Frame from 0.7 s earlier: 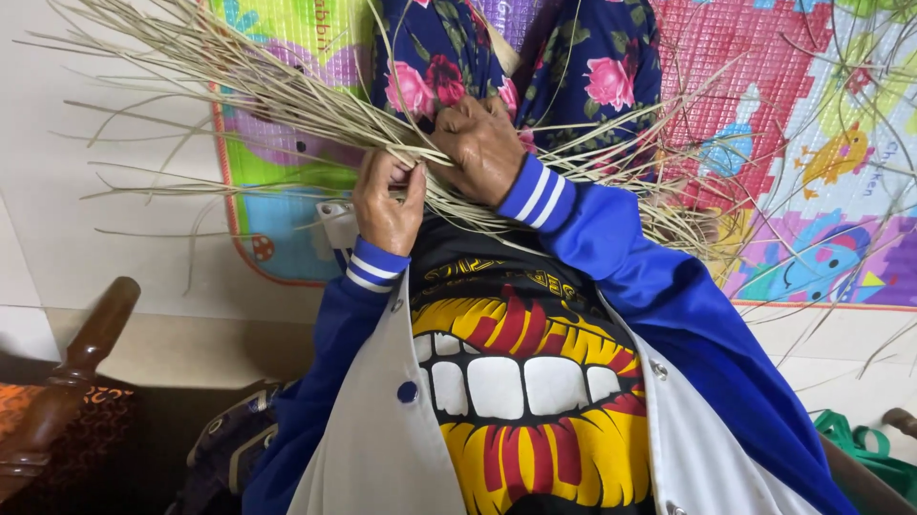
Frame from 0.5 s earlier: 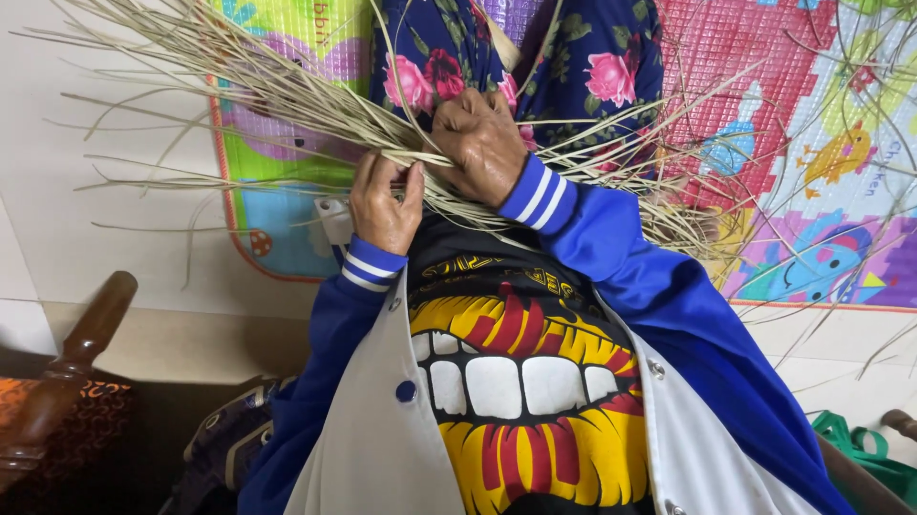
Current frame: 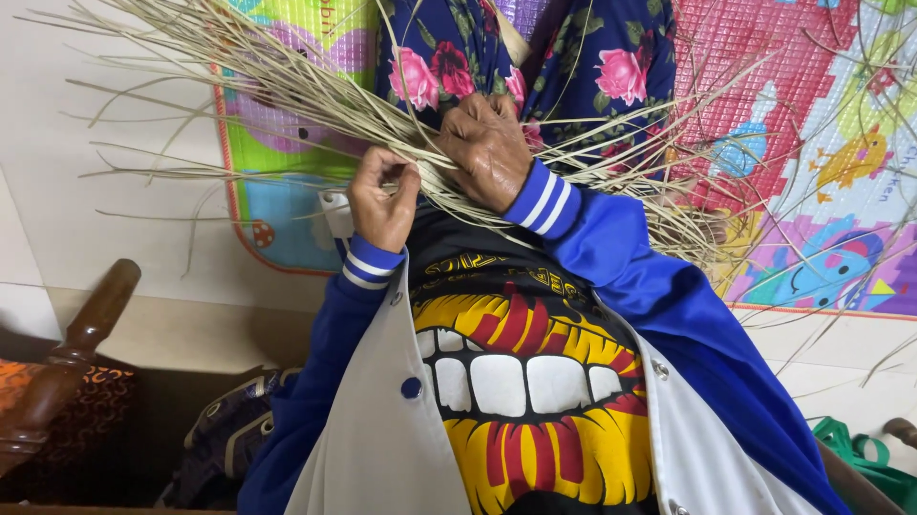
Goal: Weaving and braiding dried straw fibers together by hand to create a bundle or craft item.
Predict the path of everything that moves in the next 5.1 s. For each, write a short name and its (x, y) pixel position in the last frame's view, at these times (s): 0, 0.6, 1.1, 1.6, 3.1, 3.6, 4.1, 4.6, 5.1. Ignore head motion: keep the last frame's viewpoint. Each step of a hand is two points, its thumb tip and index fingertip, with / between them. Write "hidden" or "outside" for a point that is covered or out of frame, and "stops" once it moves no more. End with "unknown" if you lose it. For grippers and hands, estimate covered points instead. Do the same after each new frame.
left hand: (410, 169)/(407, 166) (404, 167)/(406, 160) (407, 154)/(400, 151) (420, 162)/(418, 163) (404, 136)/(410, 155) (221, 137)/(252, 144) (415, 177)/(409, 162) (406, 149)/(402, 161) (422, 168)/(421, 177)
right hand: (446, 168)/(432, 139) (441, 162)/(434, 146) (439, 170)/(434, 155) (463, 146)/(465, 140) (455, 193)/(465, 187) (457, 191)/(465, 191) (452, 193)/(459, 191) (636, 167)/(629, 173) (514, 147)/(539, 82)

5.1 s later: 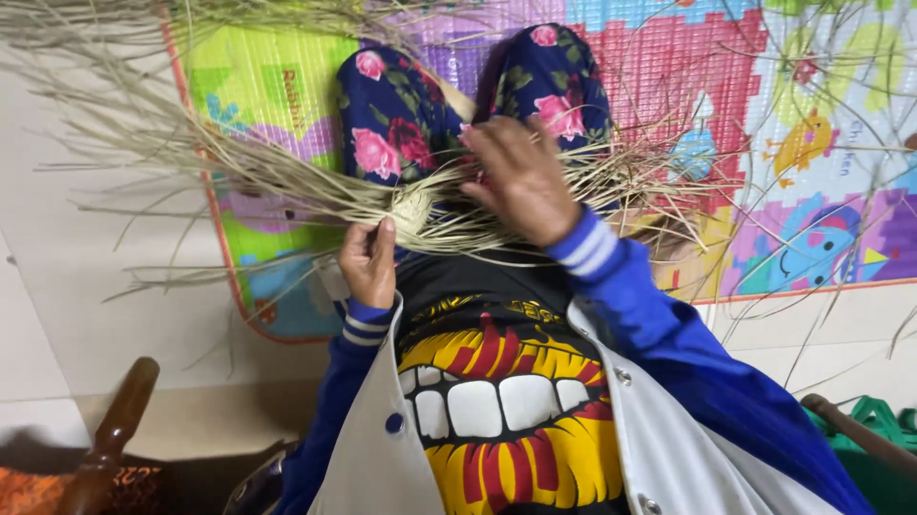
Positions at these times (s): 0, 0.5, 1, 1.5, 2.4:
right hand: (464, 192)/(471, 135) (526, 22)/(519, 15) (507, 11)/(517, 3) (502, 18)/(506, 8) (513, 15)/(499, 2)

